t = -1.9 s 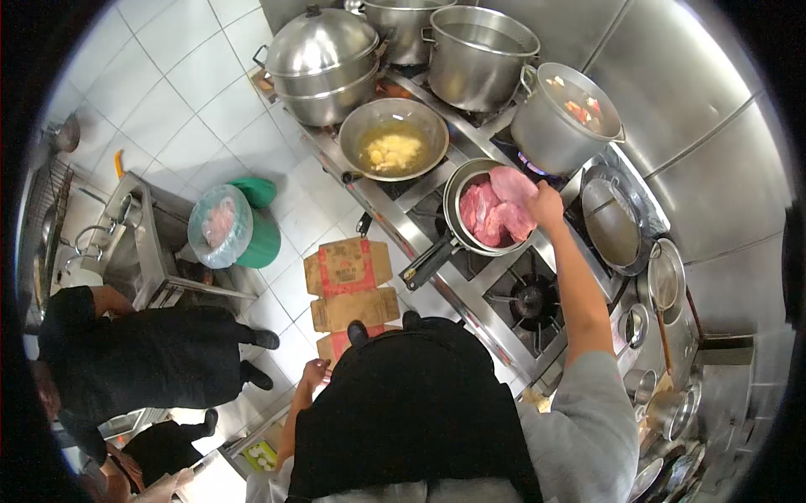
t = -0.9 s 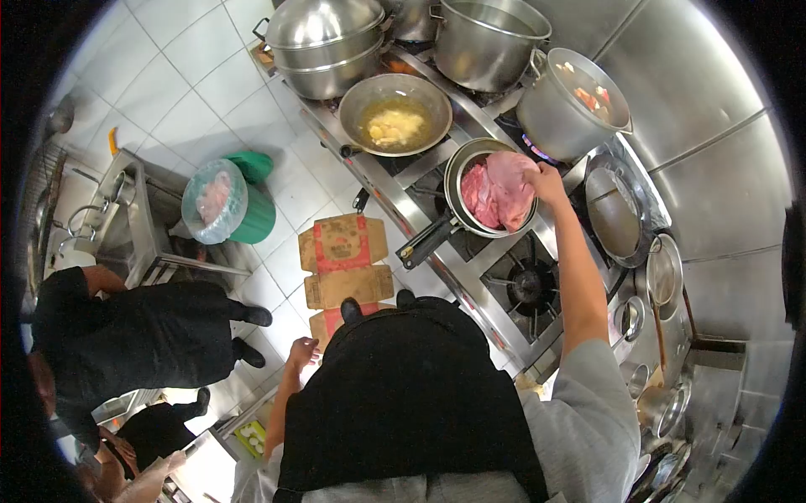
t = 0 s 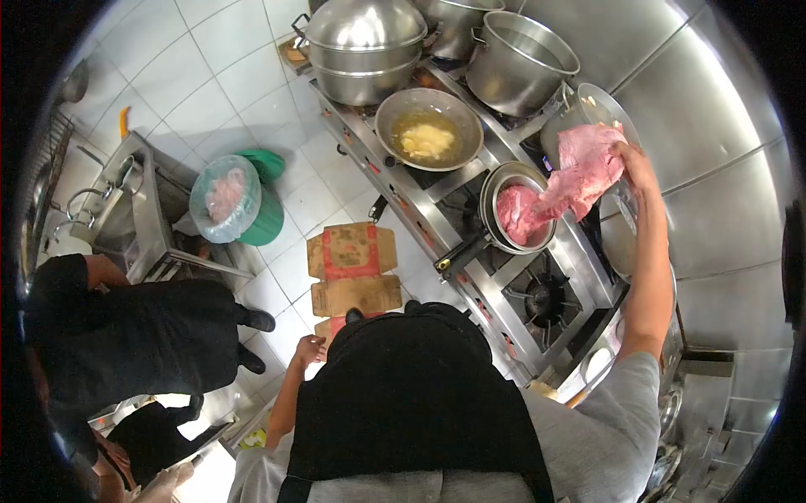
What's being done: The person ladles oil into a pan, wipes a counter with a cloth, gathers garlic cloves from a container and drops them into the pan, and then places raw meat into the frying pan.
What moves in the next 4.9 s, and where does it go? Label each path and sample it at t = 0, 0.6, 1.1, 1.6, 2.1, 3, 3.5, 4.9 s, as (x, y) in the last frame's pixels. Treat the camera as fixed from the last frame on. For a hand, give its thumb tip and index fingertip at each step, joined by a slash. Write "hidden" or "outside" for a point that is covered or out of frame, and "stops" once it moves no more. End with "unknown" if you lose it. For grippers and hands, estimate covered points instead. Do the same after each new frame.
large pale pink meat slab: (583, 166) (519, 120) (463, 122) (454, 129) (445, 136) (431, 124) (438, 125) (438, 125)
left hand: (325, 339)/(322, 342) (283, 362)/(286, 368) (276, 340)/(276, 342) (278, 326)/(277, 328) (274, 310)/(275, 313) (268, 321)/(271, 325) (280, 314)/(277, 315) (323, 338)/(320, 341)
right hand: (614, 147)/(612, 150) (531, 85)/(533, 91) (465, 88)/(472, 89) (451, 94)/(458, 90) (439, 109)/(444, 103) (422, 114)/(422, 106) (404, 316)/(408, 307) (512, 201)/(517, 193)

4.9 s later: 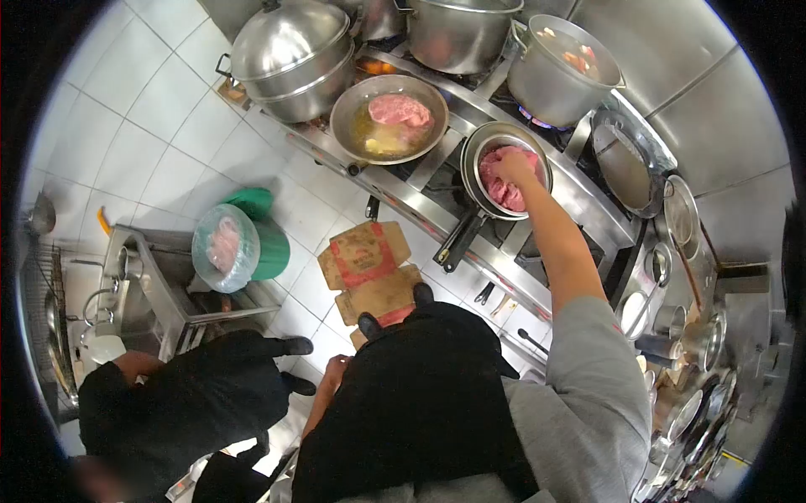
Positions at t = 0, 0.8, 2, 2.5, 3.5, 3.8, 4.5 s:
small dark red meat piece: (502, 176) (499, 174) (463, 120) (356, 117) (366, 132) stops
left hand: (351, 357)/(349, 360) (352, 353)/(351, 355) (346, 346)/(348, 350) (323, 345)/(326, 350) (311, 333)/(316, 336) (329, 319)/(329, 323) (341, 346)/(335, 353)
right hand: (496, 167)/(500, 157) (501, 167)/(504, 159) (459, 84)/(472, 81) (344, 95)/(359, 88) (385, 120)/(384, 116) (516, 178)/(521, 171) (516, 180)/(525, 178)

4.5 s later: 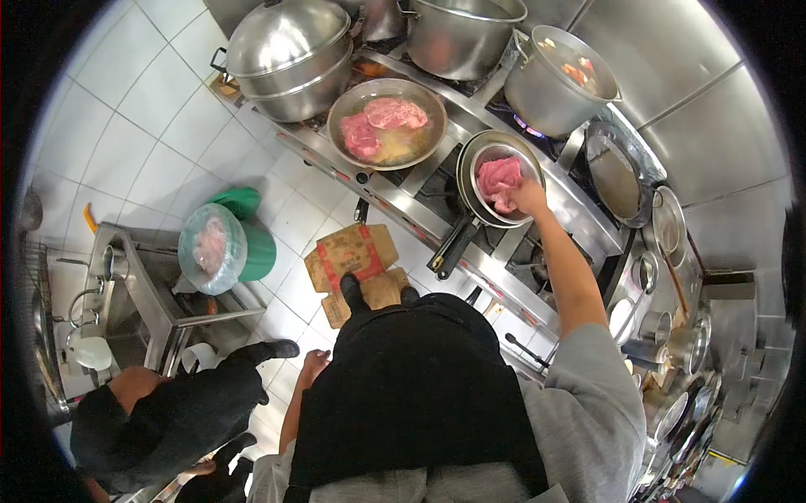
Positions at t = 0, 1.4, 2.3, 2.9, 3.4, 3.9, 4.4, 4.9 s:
ragged red and pink meat piece: (500, 182) (492, 81) (386, 132) (397, 142) stops
left hand: (332, 351)/(325, 359) (326, 329)/(329, 332) (314, 350)/(317, 355) (307, 348)/(309, 353) (308, 344)/(309, 349) (308, 343)/(308, 347) (334, 346)/(333, 346) (330, 392)/(331, 393)
right hand: (510, 189)/(519, 187) (525, 35)/(523, 37) (392, 99)/(401, 94) (407, 133)/(412, 127) (409, 143)/(406, 137) (382, 193)/(375, 182) (404, 323)/(394, 311) (384, 370)/(384, 362)

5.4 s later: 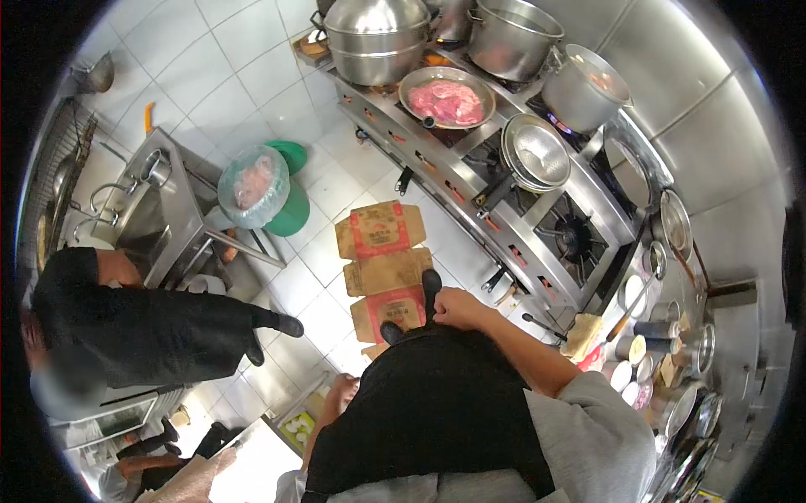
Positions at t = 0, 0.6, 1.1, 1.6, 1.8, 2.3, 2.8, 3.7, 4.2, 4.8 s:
steel mixing bowl: (540, 155) (540, 155) (540, 155) (540, 155) (540, 155) (540, 155) (540, 155) (540, 155) (541, 154) (567, 113)
left hand: (358, 377)/(356, 379) (373, 352)/(368, 351) (394, 354)/(389, 357) (405, 360)/(395, 359) (403, 355)/(394, 353) (352, 376)/(351, 372) (371, 347)/(366, 347) (360, 359)/(354, 359) (356, 348)/(355, 352) (366, 292)/(363, 293)
right hand: (438, 318)/(443, 312) (464, 326)/(471, 323) (500, 332)/(502, 333) (511, 343)/(513, 339) (501, 351)/(507, 349) (487, 417)/(490, 417) (484, 418)/(484, 412) (527, 280)/(537, 271) (543, 181)/(545, 176) (585, 154)/(581, 147)

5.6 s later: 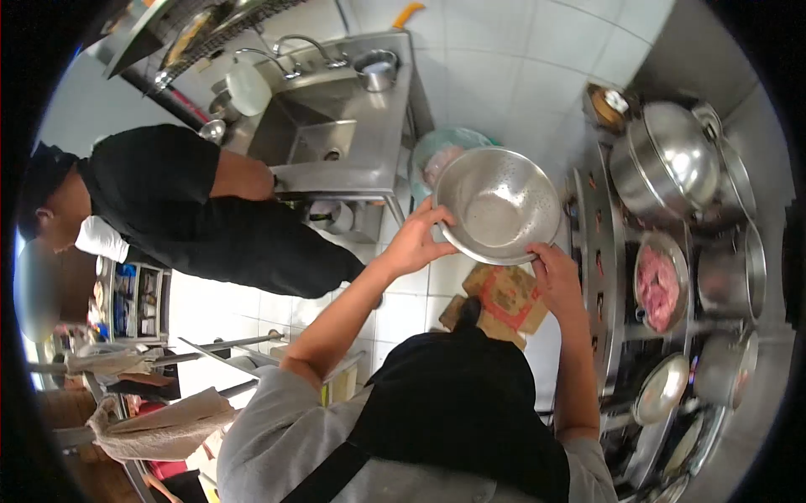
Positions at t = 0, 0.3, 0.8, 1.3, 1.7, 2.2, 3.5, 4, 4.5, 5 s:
steel mixing bowl: (496, 206) (337, 116) (232, 142) (219, 152) stops
black-tipped metal tongs: (532, 484) (532, 484) (532, 484) (532, 484) (532, 484) (532, 484) (534, 481) outside (527, 484) (472, 445)
left hand: (457, 248)/(452, 224) (345, 159)/(330, 155) (248, 155)/(239, 160) (287, 131)/(270, 131) (446, 196)/(453, 193) (466, 278)/(458, 275) (458, 408)/(454, 397) (445, 414)/(438, 403) (476, 420)/(481, 408) (466, 416)/(475, 411)
right hand: (538, 262)/(533, 246) (449, 192)/(444, 162) (420, 188)/(420, 176) (419, 200)/(425, 191) (471, 287)/(481, 284) (434, 454)/(428, 452) (540, 490)/(540, 485) (541, 501)/(537, 502) (514, 487)/(529, 482) (463, 465)/(479, 446)

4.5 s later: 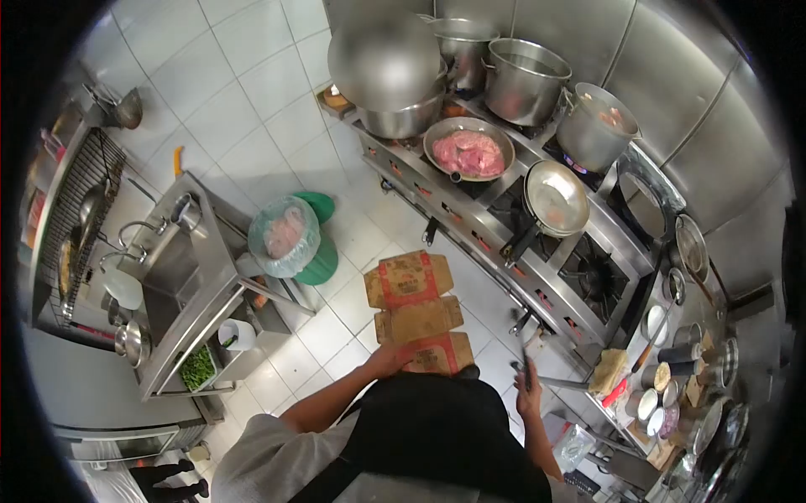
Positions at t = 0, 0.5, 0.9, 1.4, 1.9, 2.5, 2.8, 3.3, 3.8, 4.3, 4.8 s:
black-tipped metal tongs: (526, 362) (414, 369) (392, 369) (475, 378) (473, 432) (448, 442) (452, 422) (452, 410) (443, 416) (460, 404) (493, 391)
left hand: (412, 358)/(410, 348) (395, 360)/(399, 351) (398, 375)/(400, 369) (374, 366)/(371, 358) (314, 368)/(308, 373) (304, 337)/(299, 338) (311, 344)/(308, 345) (288, 352)/(283, 353) (309, 340)/(306, 341) (306, 342)/(302, 343) (359, 354)/(355, 355)
right hand: (521, 376)/(529, 360) (413, 388)/(407, 362) (416, 393)/(420, 381) (476, 413)/(478, 410) (466, 456)/(467, 460) (428, 464)/(427, 469) (434, 439)/(432, 453) (439, 424)/(433, 439) (436, 429)/(426, 442) (453, 416)/(445, 429) (489, 404)/(487, 417)

